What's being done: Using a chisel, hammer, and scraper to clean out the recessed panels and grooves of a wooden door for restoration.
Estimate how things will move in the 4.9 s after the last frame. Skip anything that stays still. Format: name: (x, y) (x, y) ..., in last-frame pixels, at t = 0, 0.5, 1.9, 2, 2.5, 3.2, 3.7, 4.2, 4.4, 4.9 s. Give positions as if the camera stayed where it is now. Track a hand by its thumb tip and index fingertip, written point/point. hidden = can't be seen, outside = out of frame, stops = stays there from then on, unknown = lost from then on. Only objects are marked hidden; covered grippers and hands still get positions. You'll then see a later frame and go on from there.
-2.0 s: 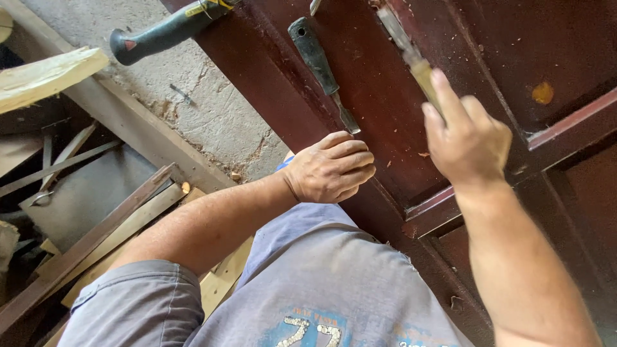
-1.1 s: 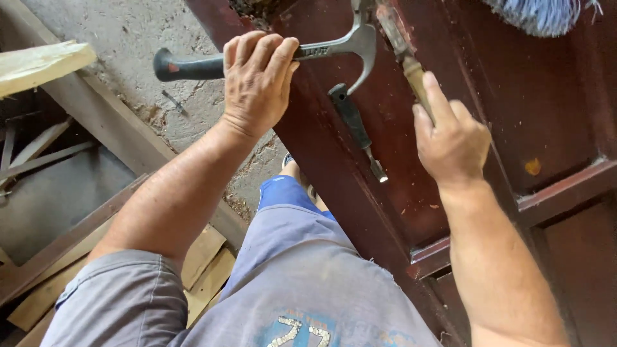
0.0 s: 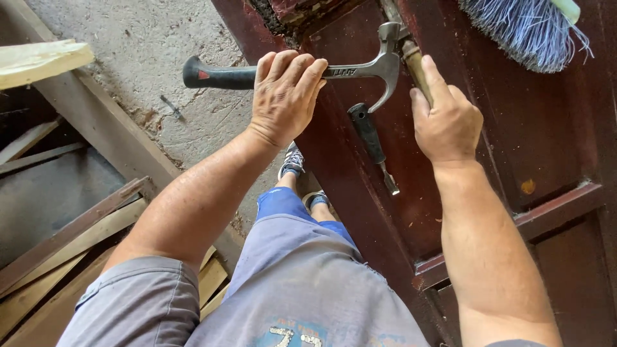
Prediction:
wooden-handled chisel: (409, 48) (407, 45) (448, 156) (449, 152) (443, 127) (440, 124) (438, 118) (430, 102) (434, 115) (440, 133)
claw hammer: (313, 73) (309, 72) (307, 72) (315, 70) (327, 70) (324, 69) stops
right hand: (415, 91)/(428, 59) (413, 89)/(427, 58) (448, 186)/(461, 168) (449, 181)/(462, 164) (444, 161)/(456, 142) (444, 162)/(456, 139) (439, 153)/(454, 128) (435, 144)/(449, 117) (435, 151)/(450, 126) (445, 171)/(459, 150)

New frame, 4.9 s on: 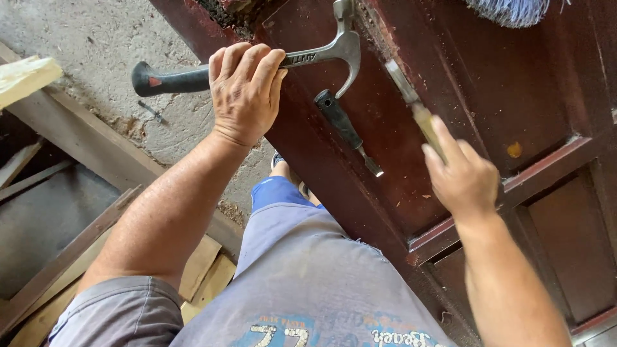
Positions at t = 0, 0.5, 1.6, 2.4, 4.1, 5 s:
wooden-handled chisel: (417, 109) (418, 108) (443, 210) (433, 249) (389, 28) (394, 34)
claw hammer: (273, 63) (275, 61) (281, 65) (288, 75) stops
left hand: (282, 64)/(280, 55) (289, 64)/(287, 54) (289, 73)/(291, 63) (313, 103)/(316, 84) (370, 22)/(394, 23) (375, 30)/(399, 29)
right hand: (427, 148)/(437, 124) (429, 144)/(437, 123) (435, 244)/(458, 229) (421, 283)/(443, 271) (440, 224)/(462, 239) (441, 221)/(461, 235)

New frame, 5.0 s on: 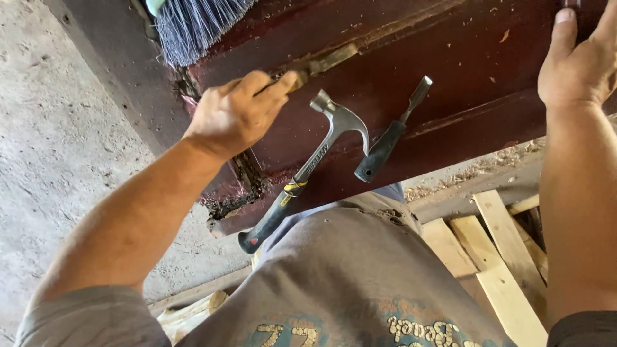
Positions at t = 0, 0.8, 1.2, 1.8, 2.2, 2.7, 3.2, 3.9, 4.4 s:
wooden-handled chisel: (299, 76) (336, 58) (355, 50) (395, 35) (425, 25) (460, 7) outside (305, 86) (335, 65)
left hand: (290, 93)/(296, 73) (311, 79)/(324, 58) (332, 73)/(345, 49) (369, 59)/(391, 31) (395, 47)/(421, 20) (429, 34)/(459, 3) (464, 18)/outside (298, 99)/(303, 85) (316, 87)/(322, 67)
right hand: (568, 12)/outside (564, 14)/outside (566, 12)/outside (569, 11)/outside (568, 14)/outside (589, 8)/outside (585, 14)/outside (575, 14)/outside (574, 19)/outside

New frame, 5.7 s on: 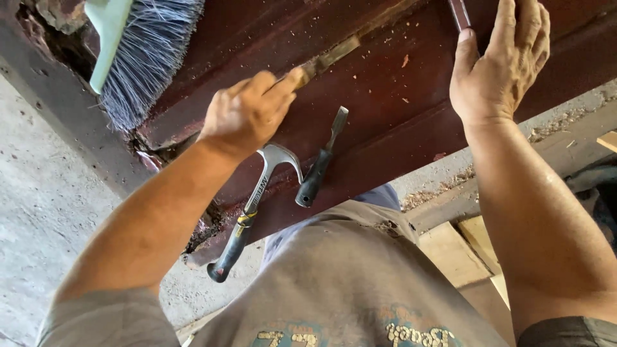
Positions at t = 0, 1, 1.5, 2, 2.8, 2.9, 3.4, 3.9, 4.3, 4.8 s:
wooden-handled chisel: (305, 73) (376, 27) (371, 31) (252, 100) (293, 79) (305, 68) (361, 32) (368, 28) (318, 64) (387, 21)
left hand: (291, 93)/(300, 68) (349, 47)/(369, 24) (346, 47)/(361, 27) (240, 114)/(251, 98) (277, 95)/(287, 75) (289, 86)/(302, 65) (327, 55)/(350, 31) (344, 50)/(362, 26) (308, 105)/(306, 74) (431, 62)/(391, 50)
right hand: (468, 29)/outside (466, 29)/outside (467, 30)/outside (467, 29)/outside (466, 32)/outside (467, 31)/outside (465, 31)/outside (465, 31)/outside (461, 39)/outside (435, 109)/(419, 32)

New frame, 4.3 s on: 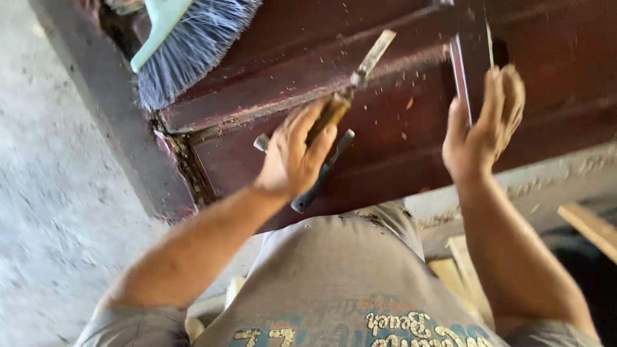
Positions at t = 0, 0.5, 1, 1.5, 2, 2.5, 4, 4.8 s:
wooden-handled chisel: (344, 95) (403, 74) (448, 61) (440, 53) (401, 73) (348, 89) (260, 126) (234, 134)
left hand: (330, 126)/(332, 100) (433, 113)/(402, 97) (424, 148)/(423, 139) (373, 171)/(376, 166) (368, 170)/(371, 167) (364, 175)/(367, 170) (312, 244)/(312, 239) (303, 259)/(301, 255)
right hand: (457, 100)/(491, 72) (429, 151)/(427, 88) (487, 62)/(473, 45) (472, 50)/(460, 39) (428, 72)/(423, 60) (378, 83)/(365, 80) (287, 120)/(267, 120) (264, 128)/(241, 130)

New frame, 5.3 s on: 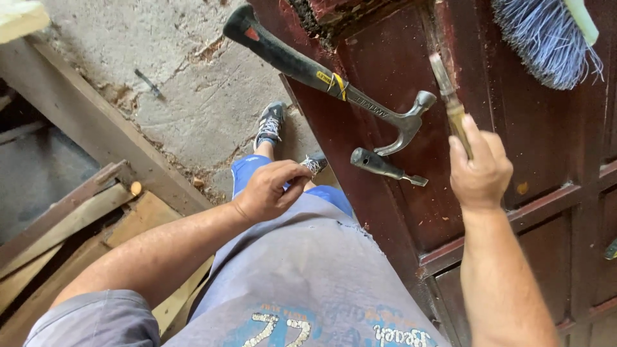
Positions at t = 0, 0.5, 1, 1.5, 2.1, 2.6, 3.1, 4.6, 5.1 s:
wooden-handled chisel: (454, 106) (452, 98) (449, 93) (449, 94) (483, 188) (463, 226) (474, 241) stops
left hand: (302, 178)/(310, 176) (297, 182)/(302, 180) (300, 179)/(305, 178) (298, 178)/(304, 177) (352, 118)/(357, 99) (399, 181)/(410, 162) (394, 179)/(415, 166) unknown
right hand: (456, 134)/(466, 119) (455, 130)/(464, 112) (448, 126)/(461, 107) (448, 122)/(460, 104) (466, 209)/(489, 201) (449, 246)/(463, 242) (459, 258)/(470, 255) stops

